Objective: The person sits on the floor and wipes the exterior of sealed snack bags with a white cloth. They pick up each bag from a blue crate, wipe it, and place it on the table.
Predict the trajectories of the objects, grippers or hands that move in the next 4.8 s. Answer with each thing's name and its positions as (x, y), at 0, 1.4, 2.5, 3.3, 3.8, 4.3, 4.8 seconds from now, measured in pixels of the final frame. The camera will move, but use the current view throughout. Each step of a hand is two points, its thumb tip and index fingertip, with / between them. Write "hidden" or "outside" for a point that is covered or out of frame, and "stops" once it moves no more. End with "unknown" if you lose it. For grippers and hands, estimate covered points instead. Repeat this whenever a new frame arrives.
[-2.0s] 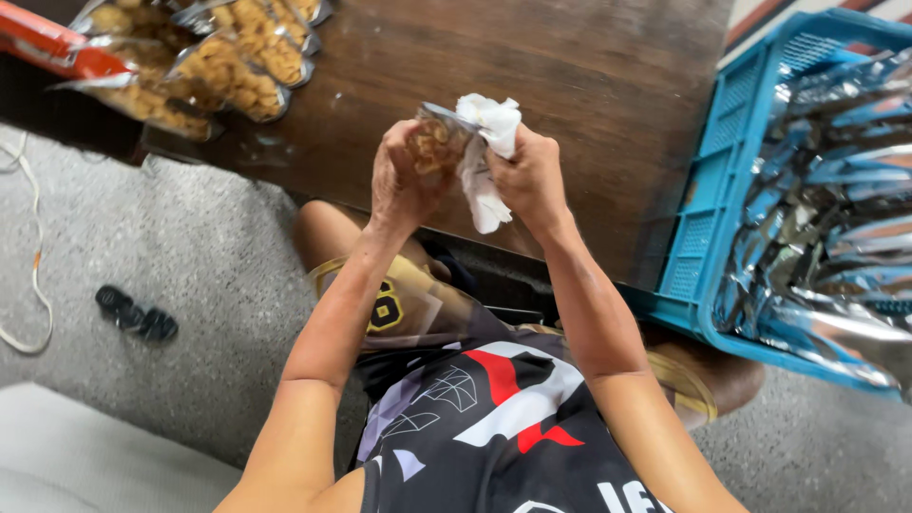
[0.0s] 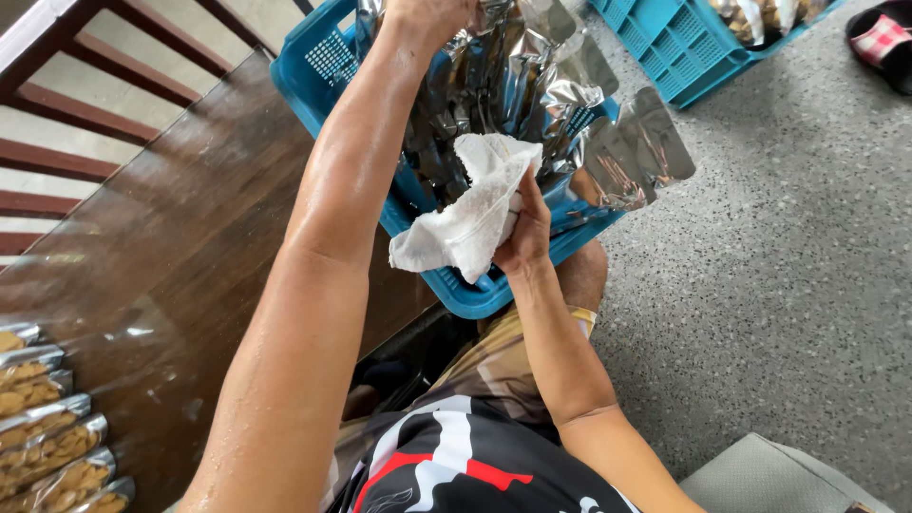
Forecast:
white cloth: (470, 211) (225, 344) (241, 370) (262, 382) (280, 376) (311, 341) (276, 375)
clear and silver snack bag: (482, 26) (153, 374) (191, 360) (186, 383) (199, 367) (200, 372) (260, 397)
left hand: (447, 24)/(458, 15) (172, 393)/(177, 396) (171, 390)/(185, 409) (173, 393)/(187, 413) (171, 392)/(181, 381) (205, 363)/(164, 364) (266, 377)/(231, 362)
right hand: (530, 168)/(494, 151) (292, 384)/(221, 376) (294, 389)/(212, 377) (265, 368)/(202, 322) (275, 364)/(237, 292) (286, 318)/(278, 280) (257, 350)/(246, 341)

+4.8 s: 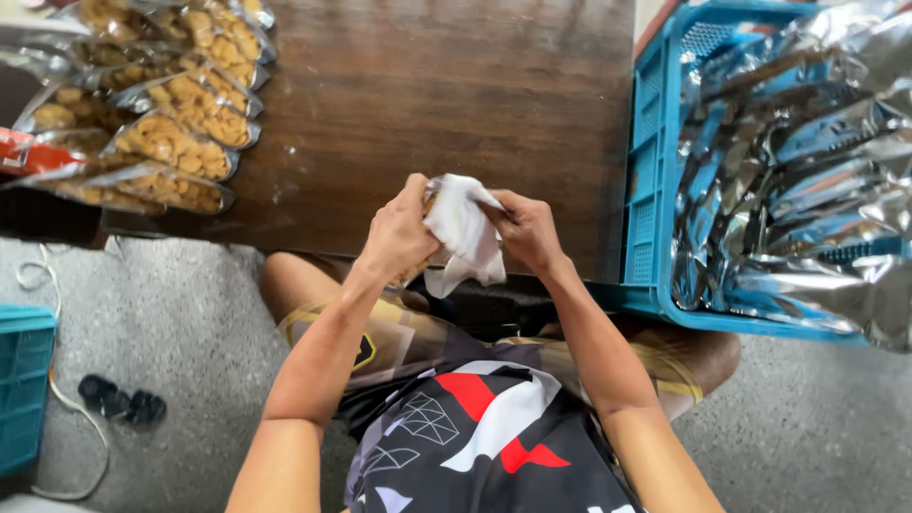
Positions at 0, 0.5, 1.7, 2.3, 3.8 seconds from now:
white cloth: (463, 231) (479, 222) (481, 227) (505, 228) (490, 241)
clear and silver snack bag: (423, 235) (441, 195) (424, 210) (435, 209) (399, 217)
left hand: (445, 225)/(431, 188) (454, 198)/(441, 161) (480, 177)/(473, 173) (454, 168)/(448, 177) (462, 183)/(455, 184)
right hand: (474, 199)/(468, 185) (491, 199)/(483, 183) (491, 192)/(485, 188) (524, 198)/(522, 182) (477, 190)/(478, 175)

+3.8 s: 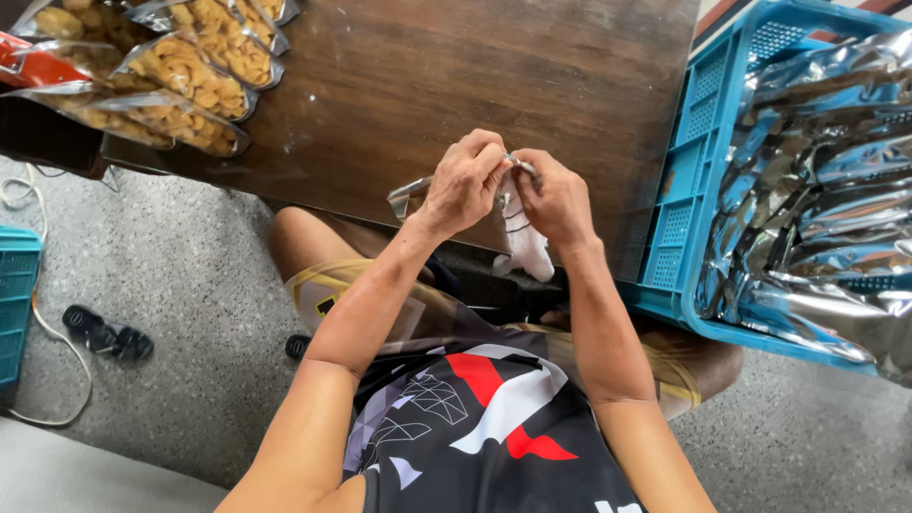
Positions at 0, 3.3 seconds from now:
white cloth: (523, 231) outside
left hand: (509, 168)/(501, 167) (349, 20)/(349, 18)
right hand: (519, 177)/(521, 162) outside

